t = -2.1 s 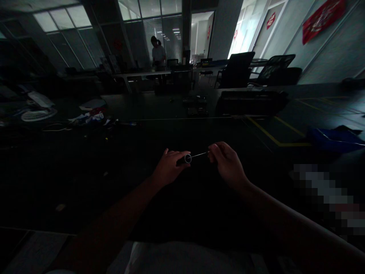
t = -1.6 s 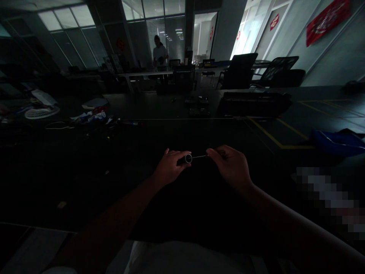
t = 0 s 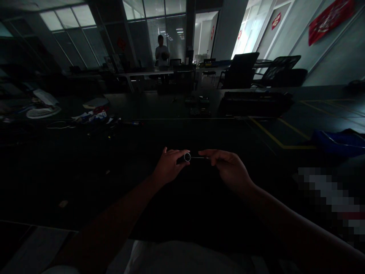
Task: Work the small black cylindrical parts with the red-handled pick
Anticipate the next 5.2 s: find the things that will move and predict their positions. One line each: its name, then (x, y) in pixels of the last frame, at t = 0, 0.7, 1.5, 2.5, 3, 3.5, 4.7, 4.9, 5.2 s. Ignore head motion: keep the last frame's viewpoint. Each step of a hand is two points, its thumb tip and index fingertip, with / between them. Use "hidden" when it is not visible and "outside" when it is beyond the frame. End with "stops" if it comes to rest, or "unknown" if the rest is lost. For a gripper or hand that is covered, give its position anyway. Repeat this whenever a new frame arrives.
small black cylindrical part with silver rim: (185, 158) (187, 159) (186, 159) (186, 160) (187, 160) (187, 161) (178, 147) (182, 151) (190, 155)
red-handled pick: (208, 158) (207, 160) (208, 156) (213, 151) (209, 153) (212, 152) stops
left hand: (188, 163)/(190, 153) (189, 164)/(192, 153) (188, 164)/(191, 153) (187, 164)/(191, 154) (190, 166)/(192, 154) (191, 166)/(192, 154) (184, 150)/(182, 146) (194, 155)/(188, 153) (193, 161)/(195, 155)
right hand: (213, 163)/(213, 168) (216, 165)/(214, 169) (210, 151)/(208, 149) (217, 142)/(215, 147) (212, 150)/(210, 151) (213, 150)/(211, 151) (212, 148)/(211, 146) stops

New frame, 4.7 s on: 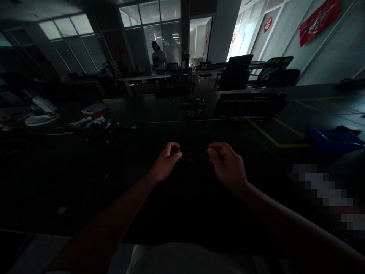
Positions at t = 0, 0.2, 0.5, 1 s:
small black cylindrical part with silver rim: (176, 150) (180, 153) (188, 157) (180, 150)
left hand: (181, 153)/(180, 148) (191, 157)/(186, 156) (192, 163)/(193, 157) (185, 153)/(184, 151)
right hand: (208, 149)/(207, 148) (208, 149)/(207, 148) (207, 151)/(205, 149) (202, 156)/(200, 153)

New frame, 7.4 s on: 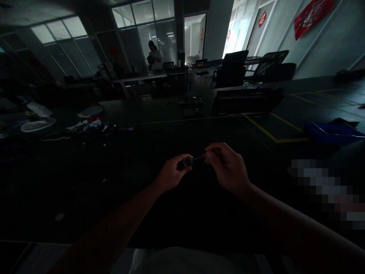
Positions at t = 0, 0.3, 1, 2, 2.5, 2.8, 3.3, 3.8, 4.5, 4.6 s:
right hand: (207, 153)/(205, 151) (204, 153)/(203, 152) (199, 156)/(209, 163) (204, 155)/(196, 153) (203, 154)/(202, 153) (215, 141)/(211, 148) (203, 150)/(207, 159) (203, 156)/(197, 155) (203, 155)/(195, 149) (204, 152)/(197, 152)

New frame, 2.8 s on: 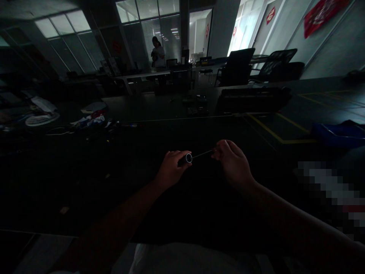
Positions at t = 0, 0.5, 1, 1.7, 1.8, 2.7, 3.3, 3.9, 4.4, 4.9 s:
red-handled pick: (213, 151) (209, 155) (207, 156) (209, 158) (210, 158) (212, 148) (211, 150) (207, 154) (209, 158) (209, 158)
right hand: (221, 139)/(217, 146) (209, 148)/(213, 157) (209, 154)/(202, 153) (209, 153)/(200, 147) (209, 150)/(202, 149) (219, 138)/(214, 145) (214, 142)/(211, 147) (206, 155)/(203, 154) (207, 152)/(200, 147) (206, 152)/(202, 149)

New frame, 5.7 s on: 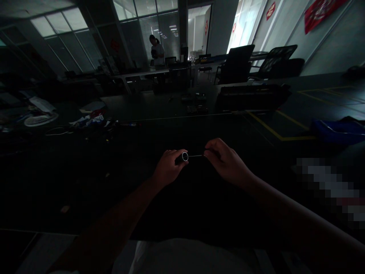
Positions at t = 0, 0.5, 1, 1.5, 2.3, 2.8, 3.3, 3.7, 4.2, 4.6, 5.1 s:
right hand: (205, 152)/(205, 150) (209, 142)/(207, 151) (208, 145)/(207, 152) (208, 146)/(207, 146) (208, 143)/(209, 152) (208, 143)/(211, 156) (203, 150)/(205, 156) (208, 147)/(210, 156) stops

